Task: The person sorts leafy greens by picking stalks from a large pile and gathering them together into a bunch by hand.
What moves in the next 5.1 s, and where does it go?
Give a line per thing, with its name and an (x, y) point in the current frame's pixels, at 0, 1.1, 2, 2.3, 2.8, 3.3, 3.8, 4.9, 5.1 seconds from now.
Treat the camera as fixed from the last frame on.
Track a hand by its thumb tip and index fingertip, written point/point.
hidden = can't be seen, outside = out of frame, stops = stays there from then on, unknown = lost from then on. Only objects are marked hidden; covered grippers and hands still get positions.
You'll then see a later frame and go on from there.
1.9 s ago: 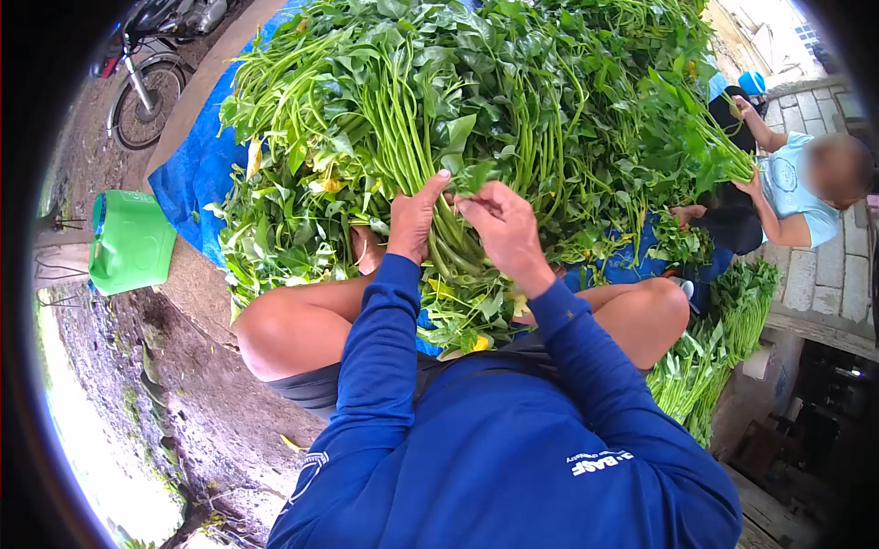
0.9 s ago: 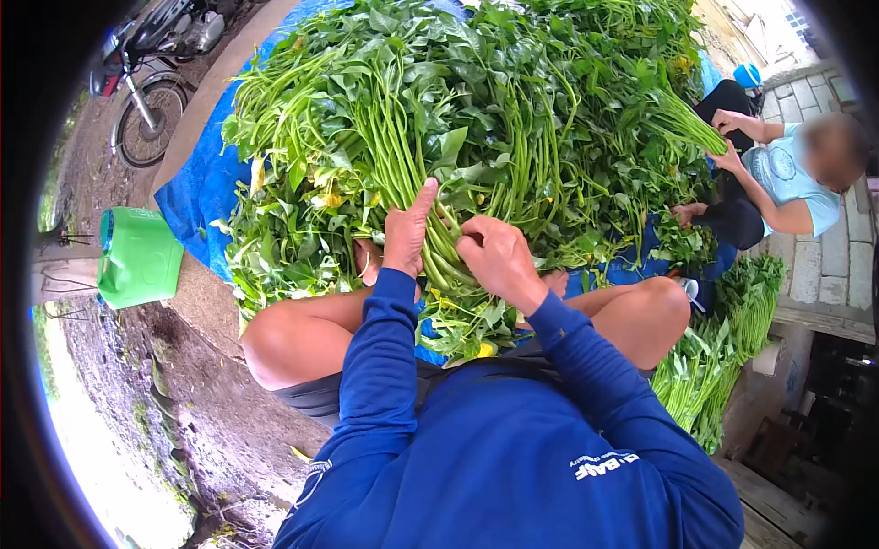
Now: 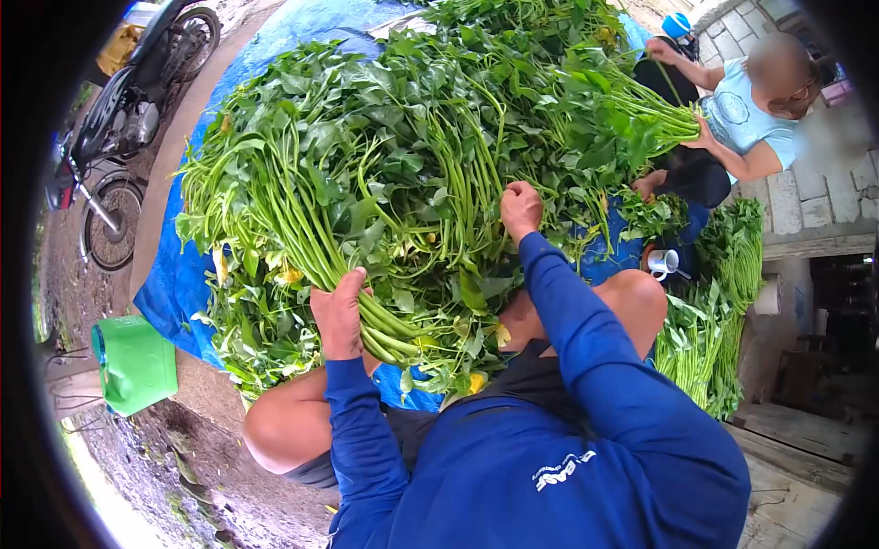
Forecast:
bunch of leafy green stalks: (319, 258) (338, 248) (348, 258) (349, 249) (316, 247) (339, 238) (332, 244) (337, 248) (342, 252)
leafy green stalk: (496, 167) (466, 121) (357, 231) hidden hidden hidden hidden hidden hidden
leafy green stalk: hidden hidden hidden hidden (483, 162) (485, 148) (482, 144) (458, 129) (399, 147)
left hand: (358, 269)/(350, 267) (380, 265)/(375, 259) (382, 265)/(375, 261) (388, 271)/(379, 263) (358, 264)/(356, 265) (380, 261)/(377, 261) (374, 265)/(376, 264) (378, 262)/(383, 264) (382, 263)/(387, 265)
right hand: (510, 189)/(508, 188) (496, 186)/(494, 168) (392, 285)/(398, 284) (347, 178)/(353, 177) (491, 186)/(491, 185) (490, 157)/(483, 163) (508, 185)/(499, 174) (516, 201)/(502, 163) (455, 206)/(437, 176)

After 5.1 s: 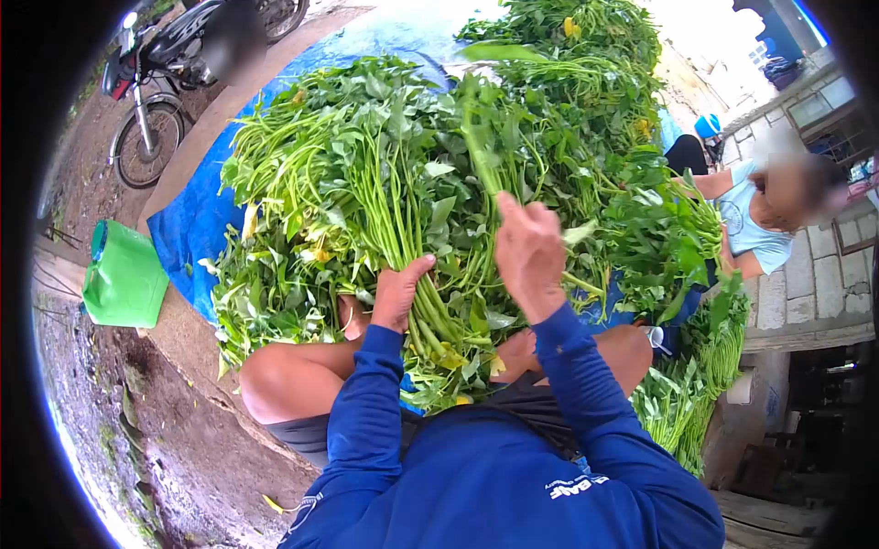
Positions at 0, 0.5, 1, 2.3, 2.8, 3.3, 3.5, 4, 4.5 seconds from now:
bunch of leafy green stalks: (397, 239) (395, 244) (361, 230) (354, 221) (372, 222) (371, 227) (378, 228) (383, 230) (394, 229)
leafy green stalk: (485, 167) (411, 226) hidden hidden hidden hidden hidden hidden hidden
leafy green stalk: hidden hidden hidden (528, 232) (533, 208) (533, 191) (538, 178) (523, 170) (482, 160)
left hand: (431, 258)/(430, 264) (425, 255)/(422, 249) (388, 234)/(393, 241) (380, 229)/(382, 238) (404, 234)/(406, 244) (409, 249)/(410, 257) (416, 248)/(416, 256) (421, 256)/(419, 258) (427, 252)/(421, 255)
right hand: (512, 226)/(506, 198) (436, 285)/(432, 271) (536, 250)/(528, 244) (531, 257)/(528, 256) (535, 230)/(532, 229) (533, 235)/(528, 229) (548, 222)/(538, 217) (528, 223)/(528, 221) (492, 228)/(494, 209)

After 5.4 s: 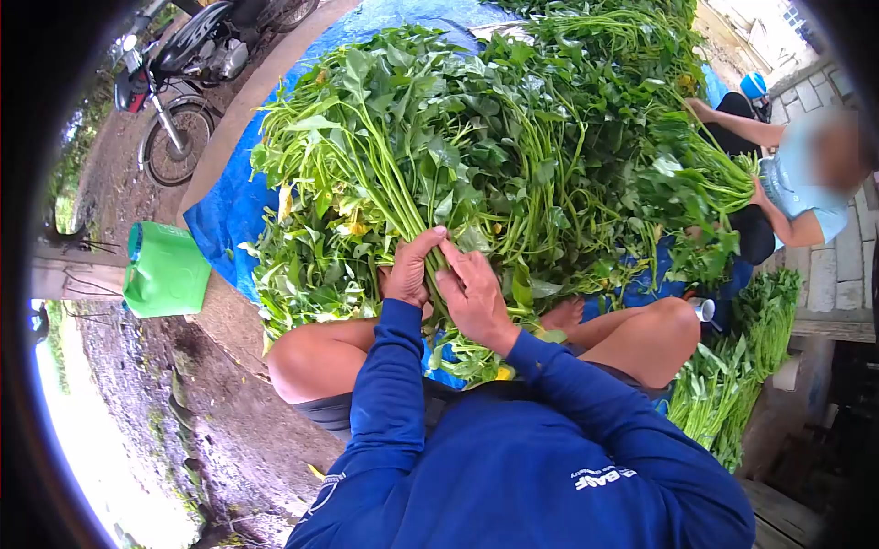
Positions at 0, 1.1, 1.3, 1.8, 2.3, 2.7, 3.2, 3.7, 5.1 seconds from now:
bunch of leafy green stalks: (398, 209) (364, 203) (356, 211) (375, 205) (389, 200) (402, 205) (407, 203) (413, 212) (413, 202)
leafy green stalk: hidden hidden hidden (549, 199) (565, 161) (563, 123) (433, 150) (427, 199) hidden
left hand: (437, 231)/(442, 232) (404, 218)/(410, 216) (393, 211)/(397, 211) (402, 211)/(410, 215) (428, 216)/(428, 216) (440, 220)/(439, 225) stops
right hand: (444, 275)/(444, 245) (497, 277)/(496, 278) (523, 265)/(512, 280) (548, 234)/(549, 232) (575, 190)/(567, 188) (576, 196)/(577, 185) (479, 234)/(480, 209) (458, 279)/(459, 261) (568, 177)/(566, 176)

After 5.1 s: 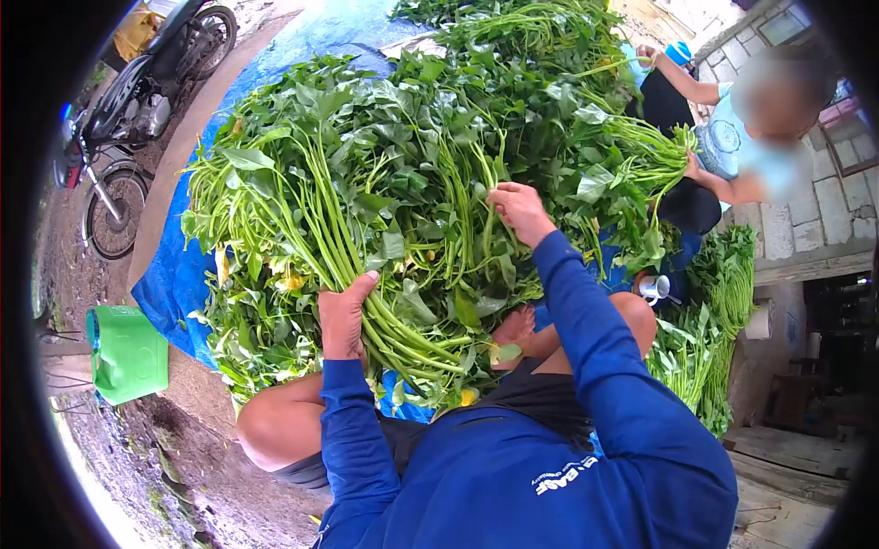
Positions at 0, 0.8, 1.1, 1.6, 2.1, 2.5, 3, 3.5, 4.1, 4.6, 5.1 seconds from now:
bunch of leafy green stalks: (335, 255) (335, 257) (336, 264) (342, 258) (338, 268) (305, 269) (297, 264) (299, 260) (319, 260) (331, 261) (337, 263)
leafy green stalk: (486, 173) (450, 156) (436, 171) (347, 236) hidden hidden hidden hidden hidden hidden hidden
leafy green stalk: hidden hidden hidden hidden hidden hidden hidden (464, 208) (492, 189) (462, 178) (338, 223)
left hand: (370, 274)/(365, 270) (373, 277)/(374, 274) (373, 278)/(374, 275) (366, 275)/(374, 268) (368, 275)/(374, 273) (336, 271)/(342, 265) (325, 271)/(335, 269) (330, 261)/(337, 263) (349, 265)/(355, 270) (366, 275)/(365, 272) (371, 275)/(375, 269)
right hand: (491, 192)/(489, 191) (468, 216)/(481, 179) (461, 217)/(459, 187) (385, 282)/(378, 254) (372, 302)/(373, 281) (449, 239)/(444, 222) (439, 335)/(429, 324) (470, 248)/(473, 245) (510, 222)/(500, 214) (484, 232)/(483, 214) (385, 276)/(382, 256)

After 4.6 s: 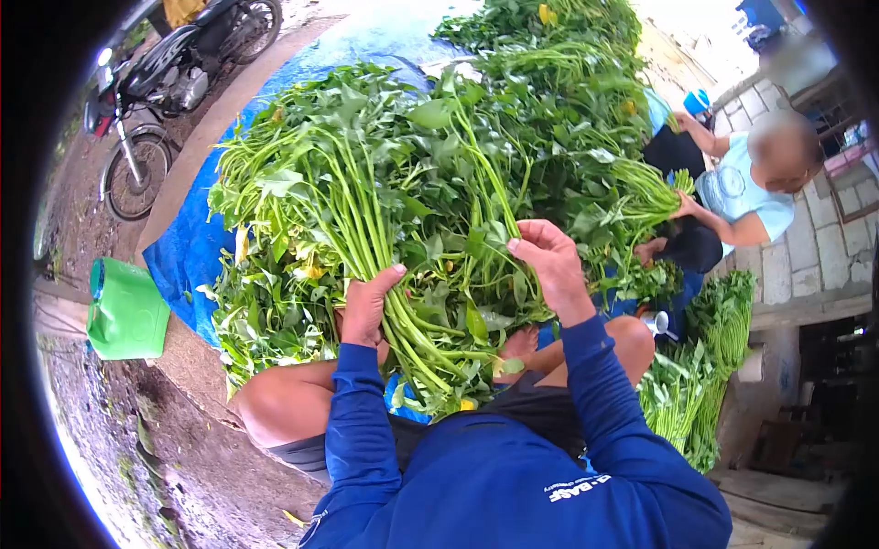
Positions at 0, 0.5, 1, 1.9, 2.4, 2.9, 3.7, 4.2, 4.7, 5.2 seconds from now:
bunch of leafy green stalks: (367, 250) (369, 254) (373, 265) (354, 251) (353, 251) (349, 253) (361, 258) (367, 254) (354, 240) (264, 205)
leafy green stalk: (500, 192) (382, 215) (377, 246) hidden hidden hidden hidden hidden hidden hidden
leafy green stalk: hidden hidden hidden (481, 207) (510, 207) (519, 166) (433, 166) (378, 230) hidden hidden
left hand: (399, 268)/(396, 266) (401, 269)/(404, 266) (404, 274)/(403, 273) (388, 269)/(383, 271) (387, 267)/(387, 274) (388, 270)/(383, 274) (403, 274)/(391, 265) (393, 271)/(379, 267) (386, 260)/(385, 261) (294, 219)/(308, 209)
right hand: (513, 242)/(513, 226) (418, 270)/(418, 251) (405, 296)/(404, 294) (476, 235)/(481, 231) (519, 212)/(508, 214) (537, 218)/(519, 208) (443, 217)/(444, 203) (409, 283)/(405, 269) (388, 282)/(392, 260) (440, 345)/(442, 338)

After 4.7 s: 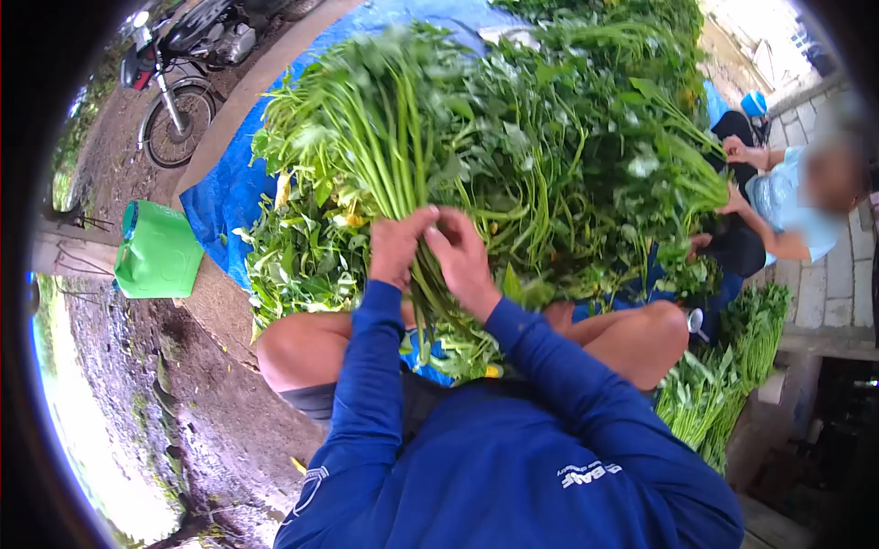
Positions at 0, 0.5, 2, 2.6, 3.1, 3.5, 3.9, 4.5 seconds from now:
bunch of leafy green stalks: (398, 187) (308, 139) (309, 156) (325, 169) (331, 165) (324, 164) (336, 166) (327, 193)
left hand: (430, 210)/(429, 212) (338, 155)/(353, 148) (339, 179)/(357, 163) (312, 190)/(350, 161) (332, 180)/(368, 157) (323, 181)/(353, 157) (340, 184)/(368, 163) (283, 189)/(334, 172)
right hand: (429, 232)/(436, 211) (475, 299)/(479, 293) (454, 321)/(453, 307) (484, 289)/(480, 269) (451, 332)/(463, 328) (517, 283)/(520, 268) (444, 323)/(449, 307) (480, 336)/(482, 318)

